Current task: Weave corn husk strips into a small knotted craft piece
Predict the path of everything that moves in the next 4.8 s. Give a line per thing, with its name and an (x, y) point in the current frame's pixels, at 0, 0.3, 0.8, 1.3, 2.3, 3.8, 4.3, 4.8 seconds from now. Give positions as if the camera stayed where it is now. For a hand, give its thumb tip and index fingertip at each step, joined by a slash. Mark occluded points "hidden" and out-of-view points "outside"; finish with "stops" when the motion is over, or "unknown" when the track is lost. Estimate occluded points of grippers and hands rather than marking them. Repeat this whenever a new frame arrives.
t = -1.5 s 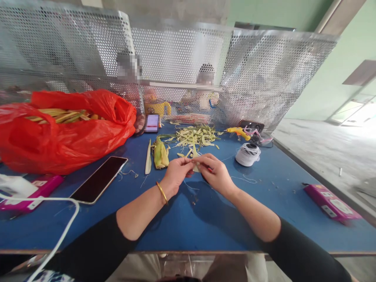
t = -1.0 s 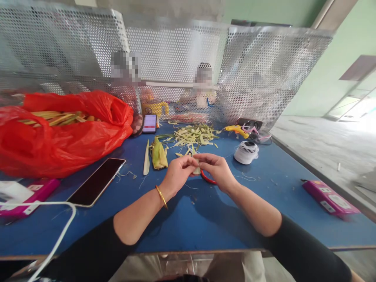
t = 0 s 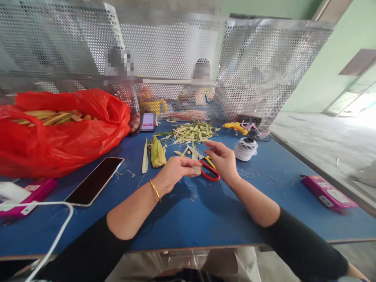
folded pale corn husk piece: (196, 162) (190, 159) (191, 161) (193, 161) (192, 156) stops
left hand: (201, 173)/(202, 166) (195, 163)/(194, 155) (194, 165)/(197, 157) (197, 166)/(200, 157) (195, 163)/(188, 149) (193, 161)/(192, 161) (195, 159)/(195, 163) (197, 161)/(196, 163)
right hand: (206, 152)/(202, 145) (195, 163)/(189, 163) (194, 163)/(192, 166) (197, 161)/(197, 164) (196, 160)/(199, 163) (197, 160)/(193, 165) (197, 159)/(197, 162) (197, 159)/(199, 161)

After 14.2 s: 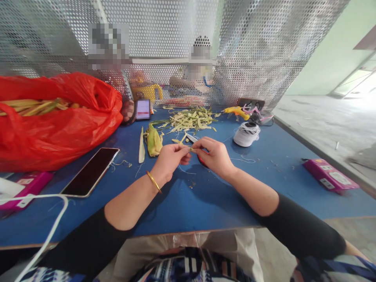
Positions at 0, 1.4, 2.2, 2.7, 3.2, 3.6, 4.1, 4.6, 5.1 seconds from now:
folded pale corn husk piece: (192, 150) (192, 147) (190, 133) (188, 128) (180, 122) (184, 125) (186, 127) (189, 127) (192, 128)
red and yellow handled scissors: (200, 155) (200, 155) (206, 149) (217, 133) (209, 144) (207, 147) (208, 148) (242, 121) (216, 163)
left hand: (193, 148)/(190, 152) (196, 146)/(192, 150) (192, 132)/(189, 136) (190, 127)/(189, 130) (181, 121)/(179, 123) (188, 125)/(186, 128) (187, 127)/(187, 129) (193, 128)/(193, 132) (195, 127)/(193, 132)
right hand: (195, 149)/(193, 152) (194, 149)/(194, 150) (215, 158)/(211, 148) (213, 144)/(210, 137) (201, 151)/(202, 142) (199, 153)/(200, 144) (200, 151)/(201, 153) (232, 124)/(230, 117) (216, 164)/(221, 161)

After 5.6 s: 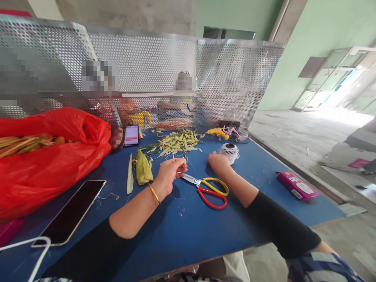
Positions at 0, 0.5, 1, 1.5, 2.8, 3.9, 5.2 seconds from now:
folded pale corn husk piece: (183, 160) (186, 164) (186, 164) (188, 172) (178, 173) stops
red and yellow handled scissors: (204, 187) (204, 187) (204, 187) (204, 187) (228, 196) (215, 197) (218, 193)
white thread: (208, 159) (207, 169) (208, 168) (200, 169) (192, 169) (184, 169) hidden
left hand: (187, 160)/(185, 164) (188, 164)/(187, 167) (189, 164)/(188, 168) (191, 170)/(190, 172) (178, 172)/(178, 175) (181, 171)/(179, 176) (186, 173)/(186, 172)
right hand: (211, 161)/(210, 160) (211, 170)/(208, 170) (209, 170)/(209, 171) (205, 169)/(203, 170) (223, 200)/(217, 193) (199, 182)/(195, 176) (186, 170)/(186, 171)

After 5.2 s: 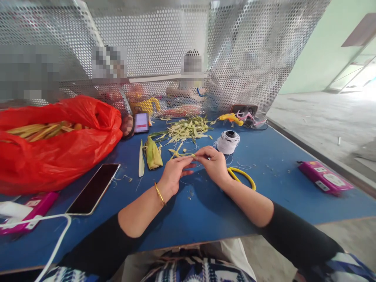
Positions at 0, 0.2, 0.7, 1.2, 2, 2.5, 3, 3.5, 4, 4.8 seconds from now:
folded pale corn husk piece: (189, 157) (199, 150) (195, 155) (191, 157) (186, 153) (188, 156) (188, 158) (187, 156) (186, 157) (191, 155)
narrow corn husk strip: (178, 149) (178, 149) (180, 150) (187, 157) (189, 154) (194, 157) (195, 159) (191, 158) (194, 153) (198, 158)
left hand: (195, 159)/(195, 158) (179, 153)/(182, 149) (178, 160)/(181, 157) (183, 150)/(184, 150) (193, 153)/(191, 149) (198, 159)/(195, 153) (200, 158)/(195, 155) (194, 153)/(193, 155) (196, 157)/(195, 158) (200, 158)/(199, 159)
right hand: (196, 156)/(195, 158) (199, 152)/(199, 153) (195, 157)/(195, 158) (194, 160)/(194, 161) (199, 152)/(197, 155) (197, 154)/(197, 157) (198, 156)/(198, 158) (196, 157)/(191, 157) (196, 159)/(194, 163) (202, 155)/(203, 157)

